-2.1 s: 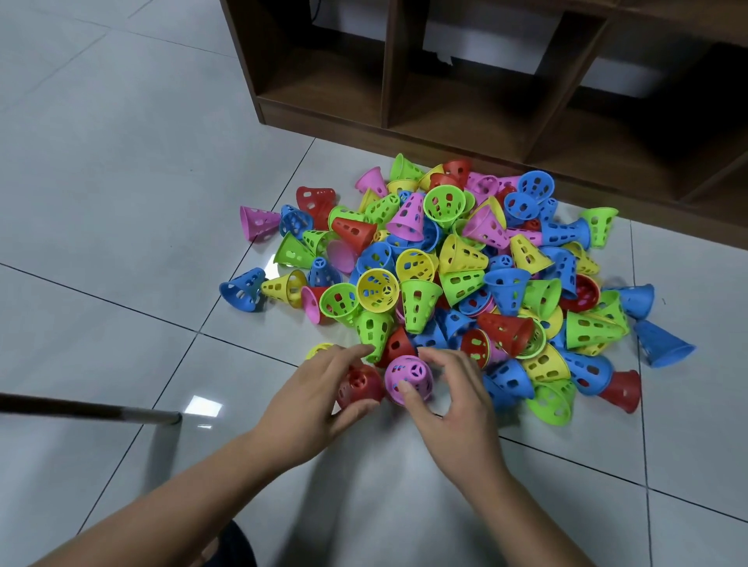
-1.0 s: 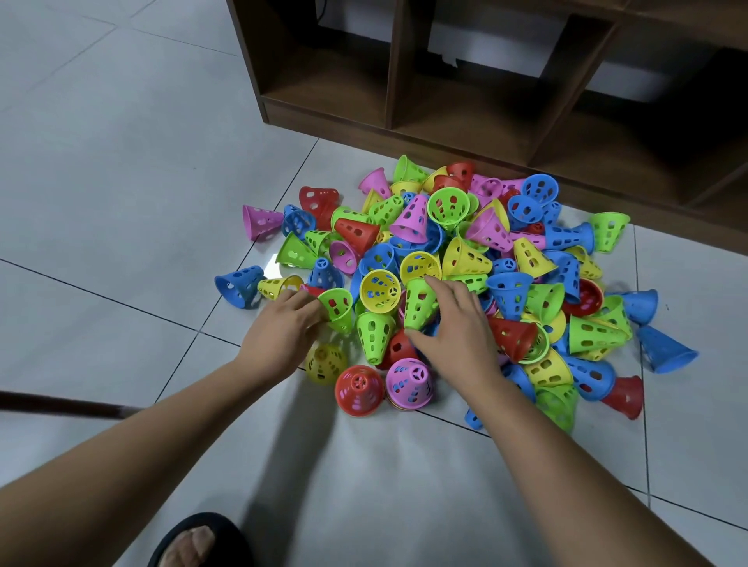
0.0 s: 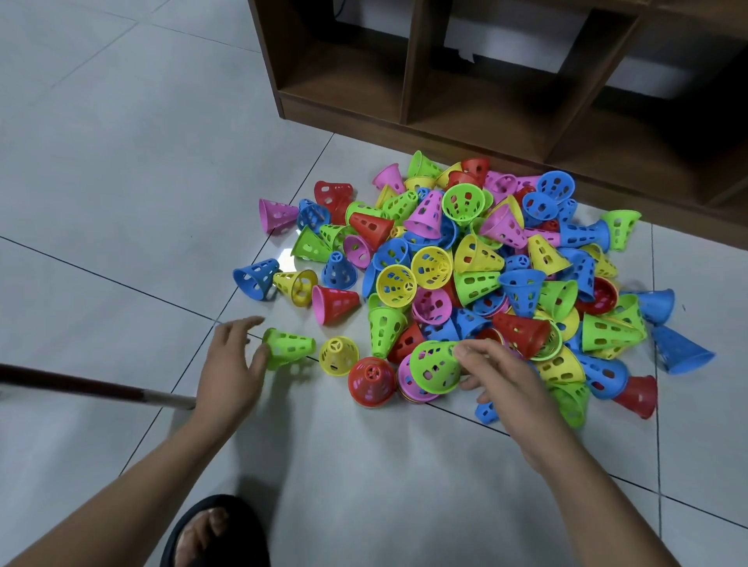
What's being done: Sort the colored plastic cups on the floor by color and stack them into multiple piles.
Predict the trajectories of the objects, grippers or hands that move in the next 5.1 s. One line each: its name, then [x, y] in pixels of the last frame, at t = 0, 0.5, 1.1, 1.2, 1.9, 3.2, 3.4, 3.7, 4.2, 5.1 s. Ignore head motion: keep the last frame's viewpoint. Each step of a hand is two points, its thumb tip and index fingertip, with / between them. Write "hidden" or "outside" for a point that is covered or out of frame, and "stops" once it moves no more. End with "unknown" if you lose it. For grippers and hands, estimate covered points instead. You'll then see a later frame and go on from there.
green plastic cup: [288, 347] [288, 370] [316, 338] [339, 345] [375, 384] [383, 399] [383, 399] hidden hidden hidden
green plastic cup: [436, 366] [426, 374] [422, 376] [423, 376] [430, 383] [430, 383] [430, 383] [430, 383] hidden hidden
yellow plastic cup: [339, 355] [339, 355] [339, 355] [339, 355] [339, 355] [356, 348] [376, 371] [373, 387] stops
blue plastic cup: [527, 379] [527, 379] [527, 379] [527, 379] [520, 391] [488, 393] [492, 378] [439, 365] [431, 380] [431, 380]
red plastic cup: [335, 304] [335, 304] [335, 304] [335, 304] [335, 304] [335, 304] [335, 304] [335, 304] [335, 304] [324, 330]
pink plastic cup: hidden hidden hidden hidden hidden hidden hidden [515, 363] [500, 375] [482, 389]
left hand: [266, 350]/[265, 325] [271, 397]/[291, 350] [341, 351]/[316, 322] [361, 360]/[340, 327] [379, 394]/[371, 352] [369, 365]/[355, 328] [389, 389]/[378, 349] [383, 405]/[381, 365] [355, 364]/[355, 332] [320, 351]/[315, 315]
right hand: [461, 348]/[453, 348] [447, 363]/[441, 362] [436, 363]/[441, 371] [438, 364]/[441, 371] [506, 393]/[514, 375] [472, 407]/[496, 381] [480, 384]/[505, 361] [429, 373]/[453, 349] [487, 387]/[497, 361] [474, 385]/[501, 385]

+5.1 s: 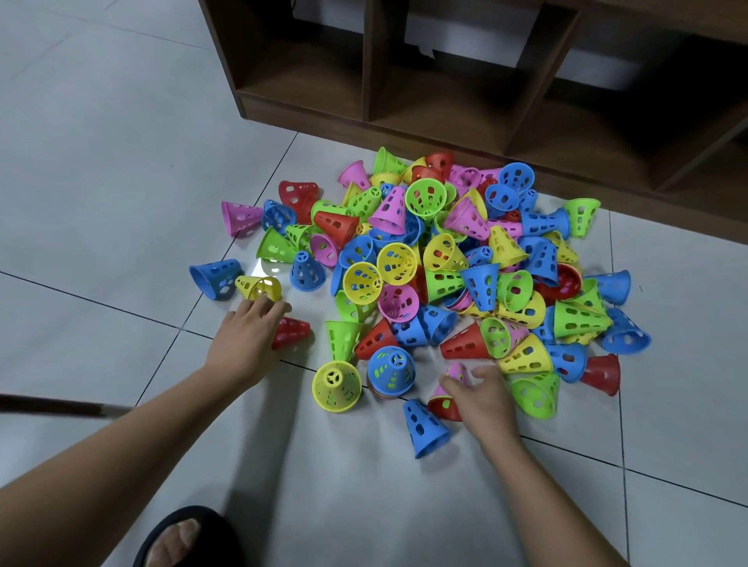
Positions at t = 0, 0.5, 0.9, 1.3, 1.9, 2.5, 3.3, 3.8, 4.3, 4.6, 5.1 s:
red plastic cup: [291, 331] [302, 327] [341, 369] [336, 384] [336, 386] [336, 386] hidden hidden hidden hidden hidden
pink plastic cup: [451, 380] [461, 355] [401, 353] [391, 374] [390, 379] [390, 379] [390, 379] hidden hidden hidden hidden
blue plastic cup: [425, 429] [425, 429] [425, 429] [425, 429] [377, 443] [372, 456] [343, 373] [340, 387] stops
green plastic cup: hidden [455, 416] [456, 424] [457, 431] [459, 441] [457, 447] [414, 363] [390, 380] stops
yellow plastic cup: [259, 289] [259, 289] [259, 289] [259, 289] [259, 289] [259, 289] [259, 289] [259, 289] [269, 291] [280, 331] [295, 366]
left hand: [290, 353]/[283, 316] [313, 348]/[304, 309] [359, 390]/[346, 349] [350, 405]/[336, 364] [373, 459]/[363, 431] [361, 480]/[368, 437] [364, 384]/[345, 339] [330, 370]/[328, 347] [272, 317]/[266, 279] [285, 323]/[266, 325] [311, 359]/[278, 342]
right hand: [444, 376]/[471, 374] [448, 358]/[464, 341] [396, 365]/[416, 338] [393, 391]/[402, 357] [443, 457]/[468, 422] [445, 455]/[467, 429] [403, 374]/[433, 337] [396, 404]/[420, 366] [428, 438]/[445, 409] [430, 436]/[444, 410] [434, 425]/[455, 401]

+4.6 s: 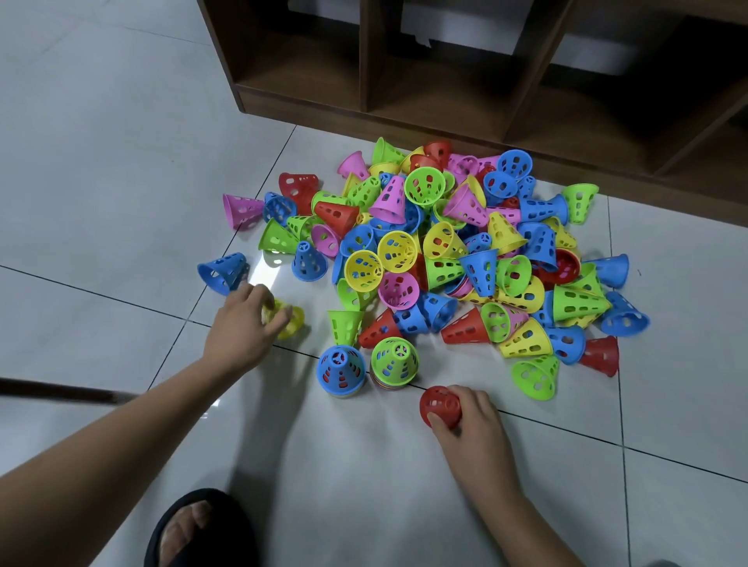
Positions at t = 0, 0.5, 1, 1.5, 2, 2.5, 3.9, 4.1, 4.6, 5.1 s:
yellow plastic cup: [284, 319] [300, 353] [329, 329] [344, 370] [344, 373] [344, 373] hidden hidden hidden hidden
red plastic cup: [441, 407] [441, 399] [422, 346] [395, 362] [395, 362] [395, 362] hidden hidden hidden hidden
blue plastic cup: [222, 274] [222, 274] [222, 274] [222, 274] [242, 270] [253, 311] [343, 370] stops
red plastic cup: [465, 329] [465, 329] [465, 329] [465, 329] [458, 334] [456, 355] [395, 361] stops
blue plastic cup: [480, 271] [480, 271] [480, 271] [480, 271] [480, 271] [480, 271] [480, 271] [480, 275] [471, 267] [458, 271]
left hand: [289, 311]/[270, 313] [315, 345]/[283, 330] [344, 356]/[308, 293] [343, 361]/[335, 325] [256, 300]/[251, 267] [262, 324]/[245, 303] [351, 302]/[338, 268] [364, 294]/[352, 249] [367, 302]/[370, 249] [366, 297]/[358, 242]
right hand: [433, 418]/[446, 392] [436, 406]/[457, 383] [417, 354]/[446, 320] [414, 352]/[420, 328] [463, 351]/[458, 320] [465, 378]/[455, 343] [451, 306]/[461, 291] [467, 292]/[490, 272] [465, 285]/[488, 250] [454, 285]/[475, 261]

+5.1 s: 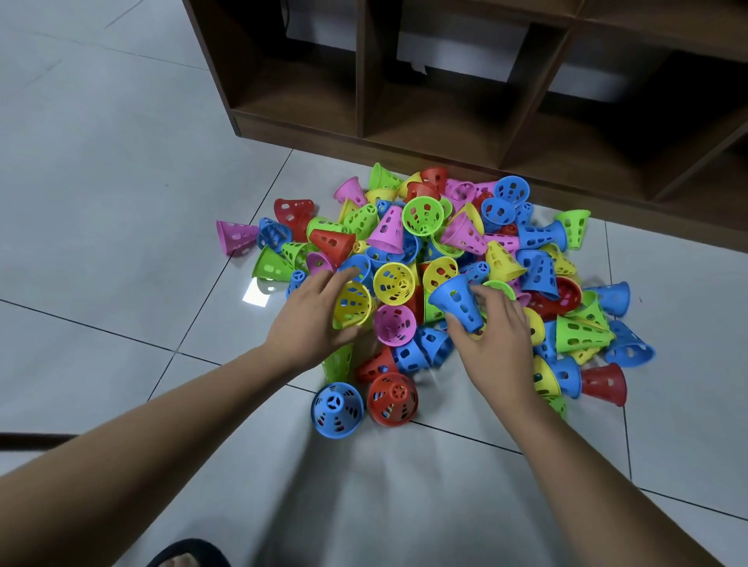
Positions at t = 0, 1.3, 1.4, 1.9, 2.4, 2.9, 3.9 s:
yellow plastic cup: [352, 305] [338, 407] [338, 409] [338, 409] [338, 409] [338, 409] hidden
blue plastic cup: [457, 303] [391, 398] stops
green plastic cup: [338, 365] [338, 365] [338, 365] [336, 361] [306, 375] [301, 387] [338, 408]
blue plastic cup: [409, 357] [409, 357] [409, 357] [409, 357] [422, 357] [446, 401] [462, 393]
left hand: [362, 330]/[354, 273] [335, 416]/[321, 372] [313, 382]/[315, 357] [326, 367]/[331, 338] [299, 382]/[302, 349] [302, 408]/[306, 374] [345, 421]/[339, 374]
right hand: [454, 319]/[475, 294] [403, 397]/[409, 368] [429, 377]/[422, 362] [417, 363]/[422, 355] [442, 370]/[445, 376] [453, 423]/[466, 393] [461, 396]/[477, 388]

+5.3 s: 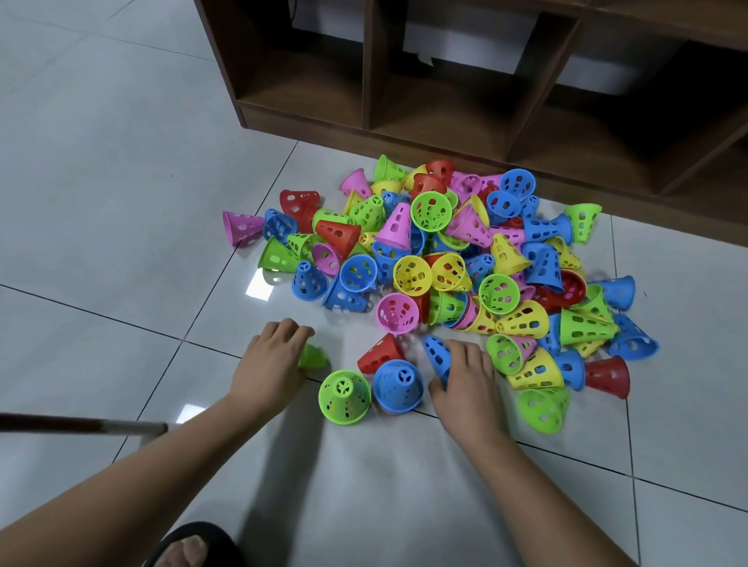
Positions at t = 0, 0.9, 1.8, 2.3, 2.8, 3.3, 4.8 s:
green plastic cup: [311, 357] [337, 373] [346, 398] [346, 398] [346, 398] [346, 398] hidden
blue plastic cup: [438, 357] [443, 355] [399, 391] [399, 391] [399, 391] [399, 391] hidden
blue plastic cup: [346, 298] [346, 298] [346, 298] [346, 302] [335, 309] [309, 325] [346, 396]
pink plastic cup: [397, 313] [397, 313] [397, 313] [407, 323] [414, 341] [426, 357] [400, 389]
left hand: [301, 383]/[306, 340] [348, 386]/[336, 352] [327, 326]/[330, 317] [323, 341]/[338, 297] [313, 339]/[329, 299] [290, 356]/[305, 323] [353, 415]/[349, 377]
right hand: [436, 386]/[448, 349] [426, 362]/[456, 343] [436, 341]/[428, 330] [428, 348]/[415, 323] [430, 360]/[444, 339] [420, 371]/[436, 349] [392, 404]/[413, 370]

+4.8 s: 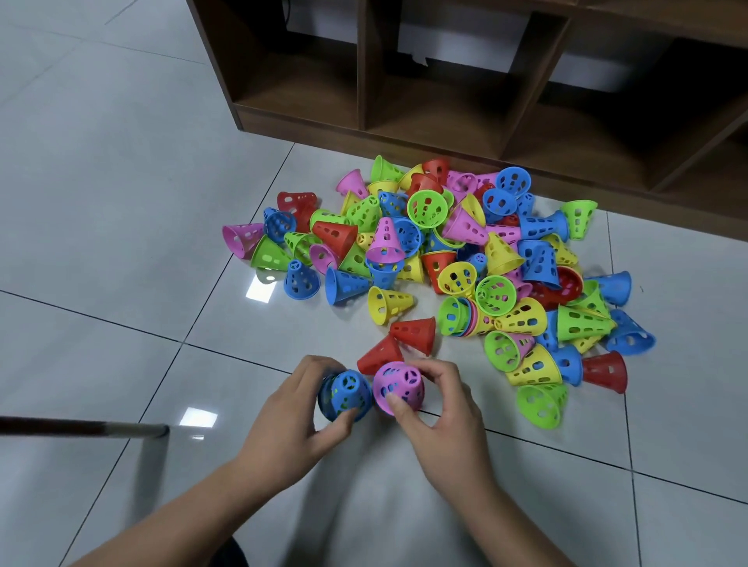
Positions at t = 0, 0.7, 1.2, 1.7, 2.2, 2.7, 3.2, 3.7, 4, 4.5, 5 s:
red plastic cup: [380, 355] [380, 355] [378, 359] [343, 332] [333, 345] [335, 324] [345, 392] [360, 362] stops
red plastic cup: [414, 334] [414, 334] [410, 335] [419, 340] [424, 357] [448, 329] [399, 388] [410, 358] stops
blue plastic cup: [346, 286] [346, 286] [346, 286] [346, 286] [346, 286] [346, 286] [346, 286] [346, 286] [346, 286] [340, 297] [323, 314]
pink plastic cup: hidden hidden hidden hidden hidden hidden hidden hidden hidden [458, 325] [449, 341]
left hand: [352, 413]/[347, 376] [368, 321]/[374, 315] [368, 354]/[381, 334] [332, 346]/[321, 331] [343, 354]/[330, 333] [349, 333]/[337, 303] [360, 409]/[345, 369] [378, 378]/[362, 335] [346, 301]/[346, 285] [336, 323]/[325, 295] [323, 337]/[315, 299]
right hand: [391, 401]/[410, 368] [428, 330]/[422, 320] [414, 349]/[411, 322] [415, 353]/[431, 323] [421, 375]/[435, 351] [427, 339]/[448, 325] [387, 405]/[407, 361] [414, 351]/[423, 328] [463, 333]/[470, 309] [453, 332]/[467, 343] [438, 340]/[472, 323]

